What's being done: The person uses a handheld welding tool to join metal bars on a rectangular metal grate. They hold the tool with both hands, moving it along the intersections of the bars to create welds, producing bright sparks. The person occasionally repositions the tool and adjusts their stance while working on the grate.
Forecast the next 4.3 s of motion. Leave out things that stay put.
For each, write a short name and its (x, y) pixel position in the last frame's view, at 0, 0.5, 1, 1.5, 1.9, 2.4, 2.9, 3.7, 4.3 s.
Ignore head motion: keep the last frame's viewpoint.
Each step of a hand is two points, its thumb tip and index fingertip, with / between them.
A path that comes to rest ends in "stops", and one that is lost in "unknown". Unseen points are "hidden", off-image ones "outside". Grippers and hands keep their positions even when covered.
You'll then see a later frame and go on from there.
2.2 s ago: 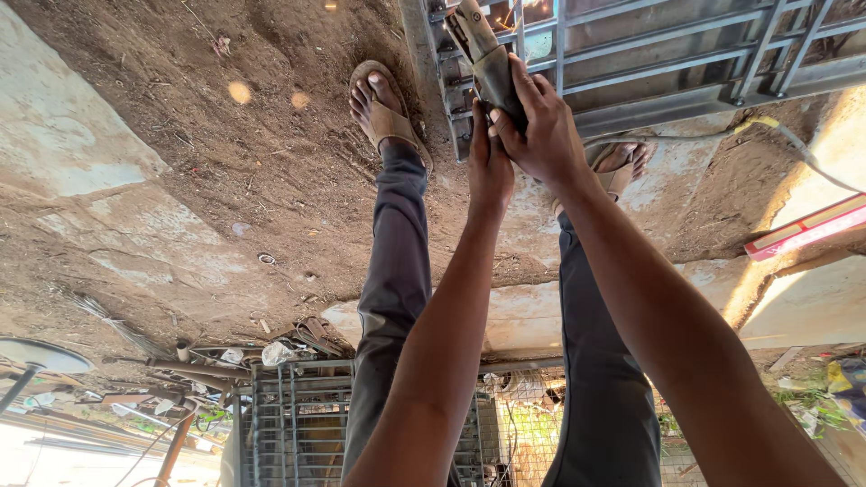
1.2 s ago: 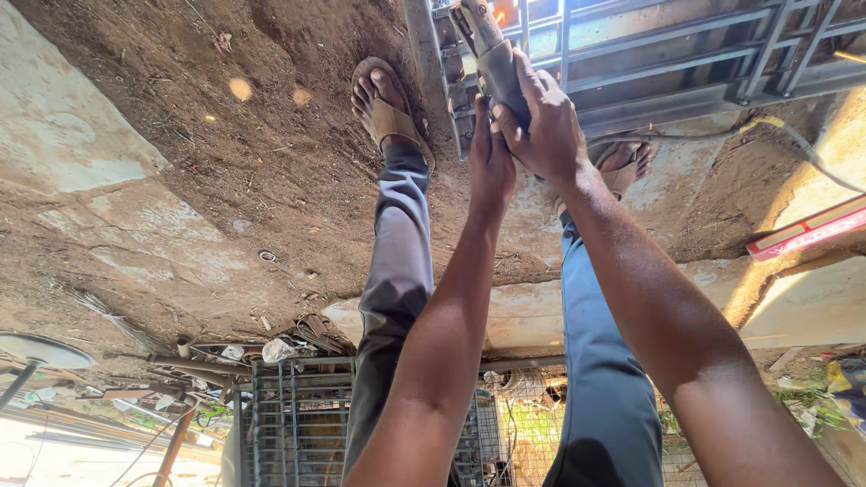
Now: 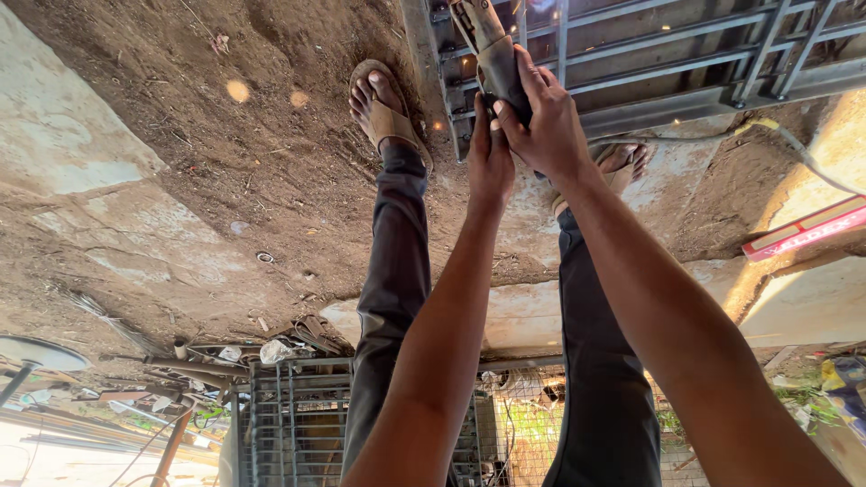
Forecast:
welding electrode holder: (495, 60) (475, 86) (476, 80) (476, 78) (476, 72) (477, 72) (477, 70) (477, 71) (606, 76)
left hand: (494, 122)/(477, 96) (482, 133)/(465, 113) (485, 126)/(467, 109) (485, 127)/(468, 110) (483, 123)/(469, 107) (484, 123)/(469, 108) (484, 123)/(469, 105) (483, 123)/(468, 105) (553, 136)/(547, 104)
right hand: (501, 107)/(522, 46) (473, 132)/(499, 68) (477, 128)/(496, 66) (477, 127)/(497, 62) (480, 126)/(500, 58) (478, 123)/(497, 57) (477, 119)/(501, 59) (487, 125)/(497, 59) (593, 109)/(606, 84)

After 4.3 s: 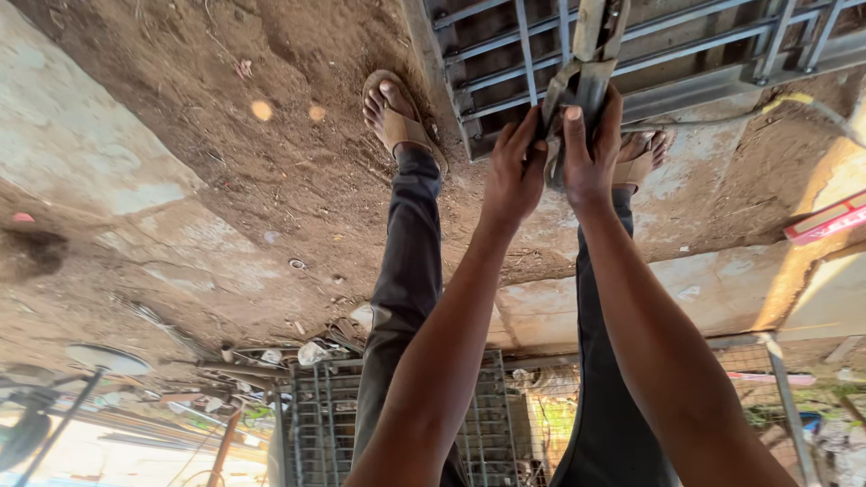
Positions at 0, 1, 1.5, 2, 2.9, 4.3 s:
welding electrode holder: (589, 74) (619, 62) (619, 61) (617, 61) (620, 59) (635, 64)
left hand: (542, 137)/(535, 105) (590, 125)/(578, 94) (588, 127)/(574, 96) (587, 124)/(575, 99) (593, 121)/(584, 90) (597, 122)/(588, 89)
right hand: (573, 108)/(590, 82) (587, 91)/(613, 63) (587, 91)/(612, 59) (583, 91)/(612, 61) (584, 88)/(615, 55) (598, 80)/(632, 56)

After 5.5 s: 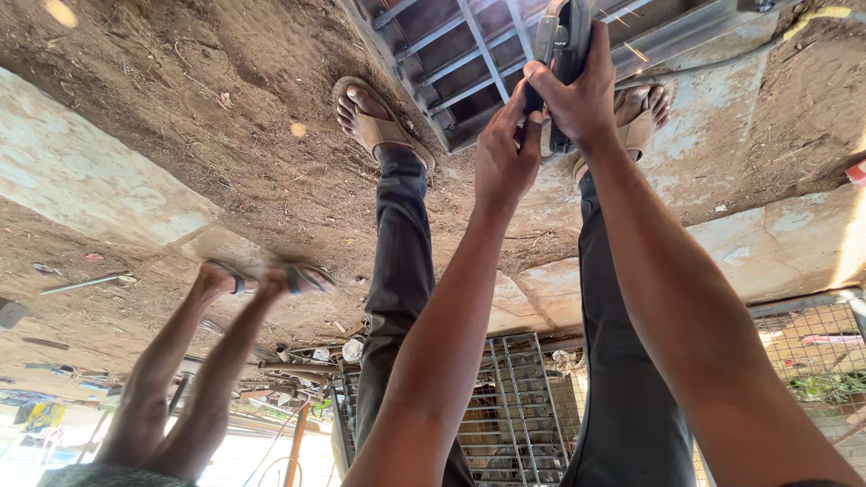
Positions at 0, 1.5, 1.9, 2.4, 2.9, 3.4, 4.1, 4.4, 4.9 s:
welding electrode holder: (566, 43) (454, 145) (448, 165) (462, 142) (468, 137) (463, 141) stops
left hand: (538, 112)/(524, 77) (475, 195)/(463, 178) (482, 192)/(467, 177) (484, 172)/(464, 160) (489, 160)/(472, 151) (486, 158)/(468, 149) (478, 162)/(476, 145) (484, 160)/(484, 147) (479, 154)/(479, 141)
right hand: (534, 64)/(566, 35) (471, 187)/(474, 141) (469, 198)/(457, 162) (470, 171)/(475, 133) (471, 164)/(474, 122) (461, 166)/(462, 134) (470, 157)/(463, 124) (469, 157)/(462, 127) (461, 162)/(456, 127)

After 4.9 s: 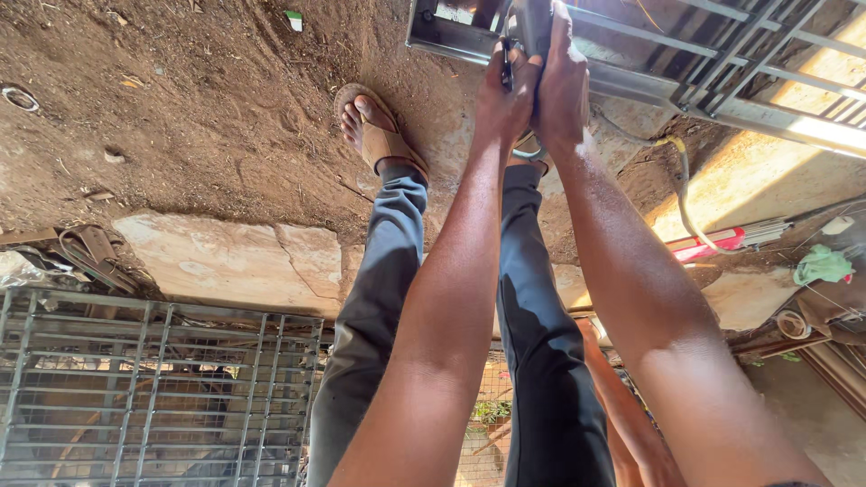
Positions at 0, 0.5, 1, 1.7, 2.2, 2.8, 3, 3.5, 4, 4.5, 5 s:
welding electrode holder: (530, 22) (528, 22) (516, 21) (521, 21) (521, 20) (526, 23) (523, 24) (541, 44) (607, 76) (616, 79) (610, 69)
left hand: (532, 59)/(519, 51) (536, 66)/(495, 33) (528, 57)/(496, 37) (529, 50)/(509, 39) (529, 57)/(510, 47) (530, 54)/(505, 40) (530, 57)/(508, 46) (507, 69)/(499, 40) (570, 112)/(578, 78) (577, 120)/(578, 86) (573, 110)/(560, 90)
right hand: (520, 52)/(558, 2) (508, 55)/outside (497, 49)/outside (507, 43)/outside (501, 46)/outside (506, 48)/(547, 0) (506, 45)/outside (523, 60)/(563, 21) (573, 83)/(598, 73) (592, 81)/(602, 74) (590, 71)/(605, 68)

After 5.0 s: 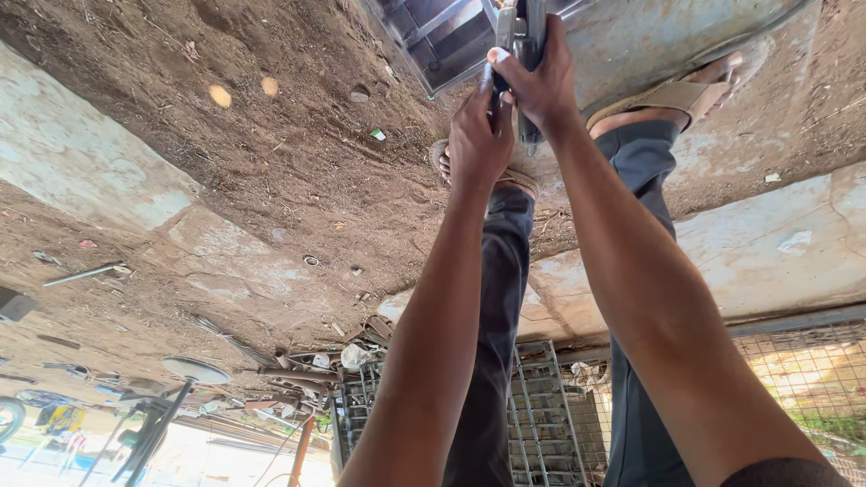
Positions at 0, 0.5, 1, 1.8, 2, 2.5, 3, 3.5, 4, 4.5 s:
welding electrode holder: (522, 30) (520, 30) (521, 28) (523, 31) (522, 31) (541, 29) stops
left hand: (507, 94)/(495, 81) (506, 95)/(490, 70) (505, 88)/(482, 54) (505, 85)/(487, 58) (504, 88)/(501, 76) (510, 88)/(500, 59) (519, 73)/(503, 44) (518, 79)/(498, 53) stops
right hand: (496, 53)/(524, 29) (491, 48)/(523, 27) (495, 53)/(527, 9) (496, 49)/(524, 11) (496, 49)/(530, 4) (512, 46)/outside (517, 34)/(542, 11) stops

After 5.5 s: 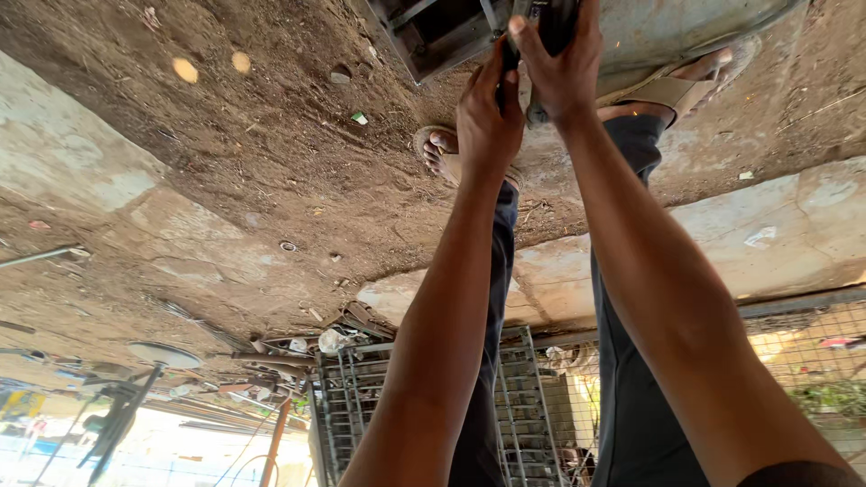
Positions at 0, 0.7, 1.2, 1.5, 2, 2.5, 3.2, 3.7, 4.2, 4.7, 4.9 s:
welding electrode holder: (547, 19) (494, 61) (499, 63) (498, 62) (497, 58) (503, 56) (505, 60) (495, 64) (486, 71) stops
left hand: (511, 60)/(502, 35) (493, 102)/(497, 81) (501, 99)/(491, 82) (501, 97)/(492, 80) (498, 96)/(491, 79) (502, 98)/(497, 79) (502, 97)/(502, 76) (500, 102)/(495, 84) (496, 116)/(486, 100) (495, 115)/(489, 99) (496, 111)/(484, 91)
right hand: (515, 25)/outside (496, 97)/(517, 39) (504, 95)/(522, 36) (499, 96)/(520, 42) (497, 90)/(519, 41) (501, 89)/(519, 82) (503, 84)/(515, 58) (487, 99)/(514, 42) (491, 106)/(502, 53) (484, 103)/(495, 58) (487, 107)/(500, 49)

